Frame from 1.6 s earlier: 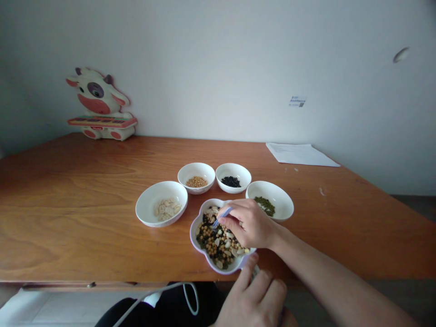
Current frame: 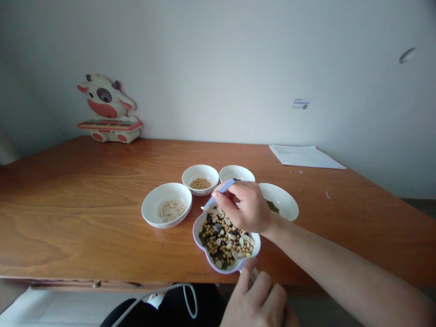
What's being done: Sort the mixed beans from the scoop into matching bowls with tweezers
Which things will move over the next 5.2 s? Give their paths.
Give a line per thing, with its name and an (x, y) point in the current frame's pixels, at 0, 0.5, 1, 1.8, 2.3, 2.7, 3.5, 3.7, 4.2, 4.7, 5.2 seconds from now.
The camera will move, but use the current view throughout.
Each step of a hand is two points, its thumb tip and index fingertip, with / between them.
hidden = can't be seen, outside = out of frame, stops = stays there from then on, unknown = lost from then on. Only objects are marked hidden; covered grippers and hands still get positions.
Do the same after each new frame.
lavender tweezers: (219, 193) (188, 183) (214, 219) (215, 217) (218, 221) (218, 223) (217, 225) (217, 224) (226, 197) (224, 176) (218, 194)
left hand: (282, 296)/(284, 308) (291, 302)/(285, 316) (304, 316)/outside (305, 317)/outside (306, 319)/outside (307, 322)/outside (307, 320)/outside (301, 311)/outside (298, 314)/outside (290, 307)/outside (304, 322)/outside
right hand: (216, 193)/(217, 202) (184, 187)/(193, 197) (210, 224)/(211, 228) (213, 221)/(214, 226) (215, 227)/(216, 232) (214, 230)/(216, 236) (212, 233)/(214, 238) (212, 230)/(215, 235) (222, 200)/(220, 205) (220, 176)/(218, 180) (216, 197)/(213, 199)

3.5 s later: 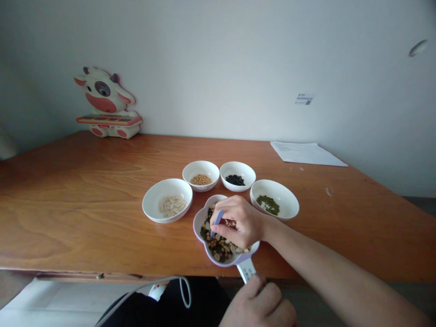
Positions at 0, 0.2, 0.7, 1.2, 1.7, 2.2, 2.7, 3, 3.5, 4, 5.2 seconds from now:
lavender tweezers: (218, 221) (218, 219) (228, 193) (225, 172) (219, 190) (221, 200) (215, 208) (215, 209) (217, 213) (215, 210) (216, 209)
left hand: (305, 313)/(283, 326) (300, 304)/outside (297, 307)/outside (290, 300)/outside (302, 314)/outside (310, 323)/outside (308, 324)/outside (308, 323)/outside (307, 325)/outside (306, 323)/outside (309, 325)/outside
right hand: (213, 228)/(215, 233) (213, 225)/(216, 231) (223, 196)/(221, 201) (221, 172)/(219, 176) (217, 193)/(214, 194) (219, 202)/(217, 205) (214, 208)/(215, 212) (213, 211)/(224, 218) (213, 218)/(229, 223) (212, 214)/(219, 221) (213, 214)/(214, 220)

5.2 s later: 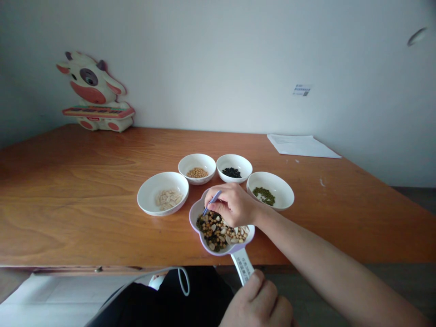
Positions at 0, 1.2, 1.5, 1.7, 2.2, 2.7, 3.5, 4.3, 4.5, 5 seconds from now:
lavender tweezers: (213, 201) (212, 202) (212, 202) (211, 203) (213, 202) (212, 202) (211, 201) (222, 171) (223, 171) (222, 183)
right hand: (209, 206)/(210, 211) (208, 207)/(206, 214) (207, 206)/(205, 212) (207, 208)/(205, 213) (209, 207)/(209, 213) (207, 207)/(204, 212) (207, 205)/(203, 211) (218, 171)/(212, 171) (219, 171)/(213, 171) (219, 184)/(218, 191)

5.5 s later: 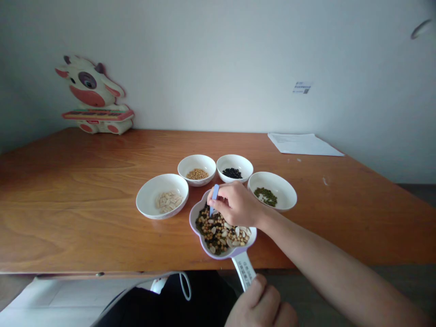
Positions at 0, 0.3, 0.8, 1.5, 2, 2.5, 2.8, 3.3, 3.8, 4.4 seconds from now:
lavender tweezers: (214, 199) (220, 207) (218, 209) (217, 216) (217, 215) (223, 187) (229, 168) (224, 169) (224, 182) (216, 199)
yellow soybean: hidden hidden hidden hidden hidden (207, 206) (208, 179) hidden hidden hidden
left hand: (308, 311)/outside (305, 309)/outside (307, 315)/(285, 326) (306, 311)/outside (306, 314)/(286, 326) (302, 307)/(285, 326) (299, 304)/(285, 326) (294, 301)/(287, 325) (299, 304)/outside (297, 305)/outside
right hand: (212, 200)/(213, 209) (213, 213)/(216, 219) (213, 216)/(217, 222) (212, 223)/(213, 228) (211, 221)/(212, 226) (216, 189)/(214, 194) (224, 168)/(220, 170) (220, 169)/(216, 170) (218, 185)/(215, 189) (213, 203)/(213, 210)

